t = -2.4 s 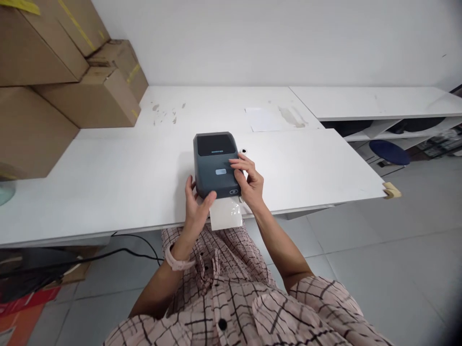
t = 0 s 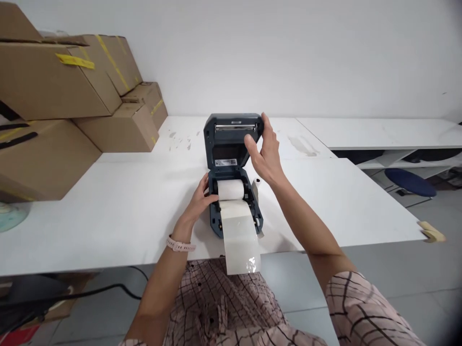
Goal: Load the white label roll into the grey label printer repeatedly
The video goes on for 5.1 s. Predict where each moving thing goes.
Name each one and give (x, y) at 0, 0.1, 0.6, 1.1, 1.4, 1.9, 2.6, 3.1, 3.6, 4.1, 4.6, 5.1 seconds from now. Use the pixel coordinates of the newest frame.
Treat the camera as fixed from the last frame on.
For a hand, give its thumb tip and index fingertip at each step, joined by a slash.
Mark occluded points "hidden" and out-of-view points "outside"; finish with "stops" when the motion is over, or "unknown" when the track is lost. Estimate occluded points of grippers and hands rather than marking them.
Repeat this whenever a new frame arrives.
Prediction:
grey label printer: (232, 173) (230, 168) (227, 170) (229, 171) (231, 170) (231, 170) (228, 170) (226, 170) (224, 170) (226, 170) (233, 178) (234, 197)
large white label roll: (231, 190) (231, 190) (229, 189) (287, 183) (283, 183) (274, 179) stops
small white paper roll: (256, 185) (256, 185) (256, 185) (256, 185) (256, 185) (256, 185) (243, 189) (228, 195) stops
left hand: (219, 193)/(209, 171) (220, 194)/(209, 172) (217, 195)/(209, 171) (217, 195)/(210, 171) (217, 195)/(209, 172) (217, 195)/(209, 172) (218, 196)/(210, 172) (219, 195)/(210, 172) (222, 193)/(210, 171) (197, 179)/(199, 177) (197, 179)/(204, 180) (223, 200)/(210, 176)
right hand: (247, 138)/(264, 107) (244, 131)/(259, 101) (227, 199)/(218, 180) (282, 200)/(270, 161) (279, 189)/(279, 171) (265, 182)/(256, 177) (242, 195)/(243, 188) (232, 198)/(231, 195) (236, 223)/(228, 215) (288, 167)/(280, 144) (276, 113)/(248, 121) (250, 205)/(254, 185)

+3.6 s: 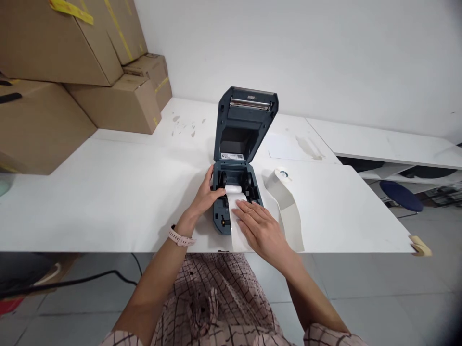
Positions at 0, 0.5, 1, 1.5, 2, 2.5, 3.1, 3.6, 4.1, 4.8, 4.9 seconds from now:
grey label printer: (239, 164) (241, 166) (243, 174) (237, 193) (237, 194) (237, 193) (238, 193) (244, 189) (239, 166) stops
small white paper roll: (233, 190) (235, 191) (235, 191) (235, 191) (235, 191) (251, 242) (249, 242) (249, 242) (249, 242) (281, 193) (283, 192)
left hand: (226, 188)/(215, 163) (201, 170)/(202, 167) (201, 170)/(208, 171) (229, 196)/(216, 169) (234, 245)/(221, 219) (244, 240)/(244, 246) (216, 211)/(213, 192) (210, 189)/(213, 170) (227, 186)/(217, 162) (222, 187)/(215, 161) (222, 187)/(215, 161)
right hand: (240, 221)/(231, 211) (314, 170)/(311, 143) (310, 107)/(269, 113) (256, 204)/(260, 183) (259, 204)/(263, 183) (258, 204)/(262, 182) (245, 198)/(262, 165) (288, 195)/(272, 174) (255, 153)/(264, 131) (274, 200)/(271, 188) (279, 197)/(280, 187)

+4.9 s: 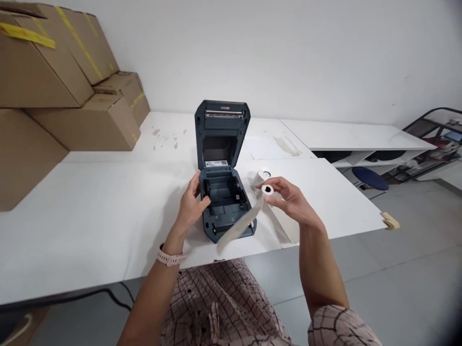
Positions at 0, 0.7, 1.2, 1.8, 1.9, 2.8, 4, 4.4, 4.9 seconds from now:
grey label printer: (224, 172) (224, 174) (224, 175) (223, 170) (224, 170) (224, 172) (231, 201) (232, 200) (231, 204)
large white label roll: (263, 178) (263, 178) (265, 173) (233, 178) (222, 187) (240, 254) stops
small white paper roll: (267, 192) (244, 178) (249, 181) stops
left hand: (210, 196)/(201, 171) (209, 195)/(201, 172) (210, 195)/(200, 172) (210, 197)/(200, 172) (209, 196)/(200, 171) (212, 195)/(203, 173) (219, 186)/(213, 165) (267, 197)/(254, 166) (208, 246)/(211, 256)
right hand: (264, 197)/(264, 187) (247, 181)/(238, 177) (271, 180)/(262, 160) (237, 195)/(224, 173) (226, 200)/(214, 183) (220, 248)/(211, 218) (250, 206)/(233, 201) (251, 215)/(240, 194) (254, 212)/(240, 208)

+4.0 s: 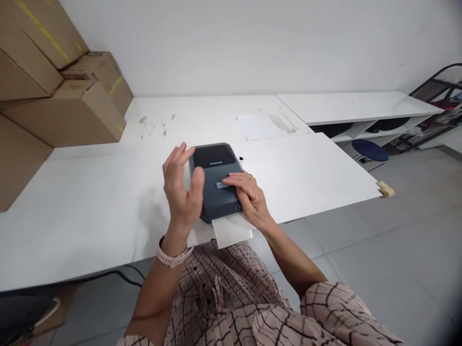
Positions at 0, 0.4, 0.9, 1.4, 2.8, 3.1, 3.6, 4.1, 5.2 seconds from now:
grey label printer: (218, 182) (219, 181) (219, 185) (220, 189) (221, 182) (216, 163) (212, 157) stops
large white label roll: (232, 230) (232, 230) (232, 230) (231, 233) (214, 175) (214, 175) (214, 175) (211, 175) (265, 172)
left hand: (202, 167)/(195, 146) (253, 174)/(239, 144) (199, 227)/(204, 236) (236, 239)/(222, 252) (188, 211)/(187, 187) (197, 171)/(180, 151) (201, 182)/(189, 161) (198, 184)/(192, 165) (198, 183)/(191, 164)
right hand: (238, 185)/(220, 182) (240, 194)/(228, 175) (242, 191)/(228, 188) (241, 193)/(228, 184) (258, 196)/(252, 173) (235, 132)/(243, 100) (212, 115)/(217, 83) (213, 186)/(197, 169) (250, 164)/(239, 156)

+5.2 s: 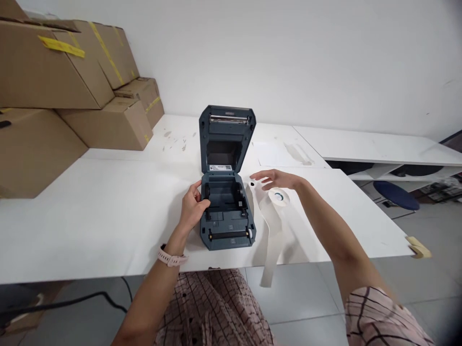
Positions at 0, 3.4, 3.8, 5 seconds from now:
grey label printer: (226, 179) (228, 207) stops
small white paper roll: (252, 186) (252, 186) (252, 186) (229, 249)
right hand: (262, 191)/(251, 180) (248, 198)/(241, 176) unknown

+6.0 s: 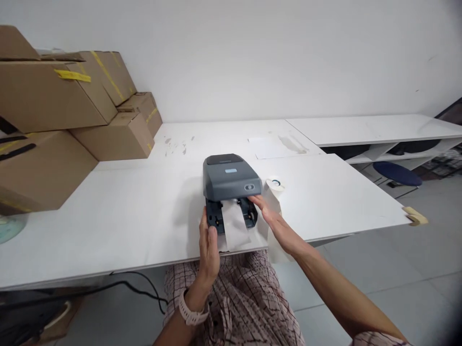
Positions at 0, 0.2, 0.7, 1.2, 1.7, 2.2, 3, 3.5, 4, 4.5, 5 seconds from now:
grey label printer: (231, 187) (230, 189) (227, 176) (226, 172) stops
large white label roll: (274, 188) (274, 188) (274, 188) (274, 188) (274, 188) (274, 188) (274, 188) (274, 188) (260, 169) (221, 189) (221, 188)
small white paper roll: (234, 221) (234, 221) (234, 221) (234, 221) (226, 196) (246, 183) (250, 186) stops
left hand: (209, 224)/(204, 207) (205, 207)/(201, 195) (219, 185)/(205, 171) (219, 184)/(205, 172) (218, 185)/(205, 172) (213, 186)/(204, 171) (212, 186)/(207, 174) (213, 186)/(203, 171) stops
right hand: (262, 207)/(248, 192) (257, 193)/(246, 179) (242, 152)/(235, 148) (233, 144)/(232, 140) (220, 194)/(223, 197) (251, 193)/(241, 186) (254, 191)/(247, 187) (290, 190)/(288, 167) (252, 175)/(246, 167) (223, 199)/(215, 185) (231, 235)/(220, 215)

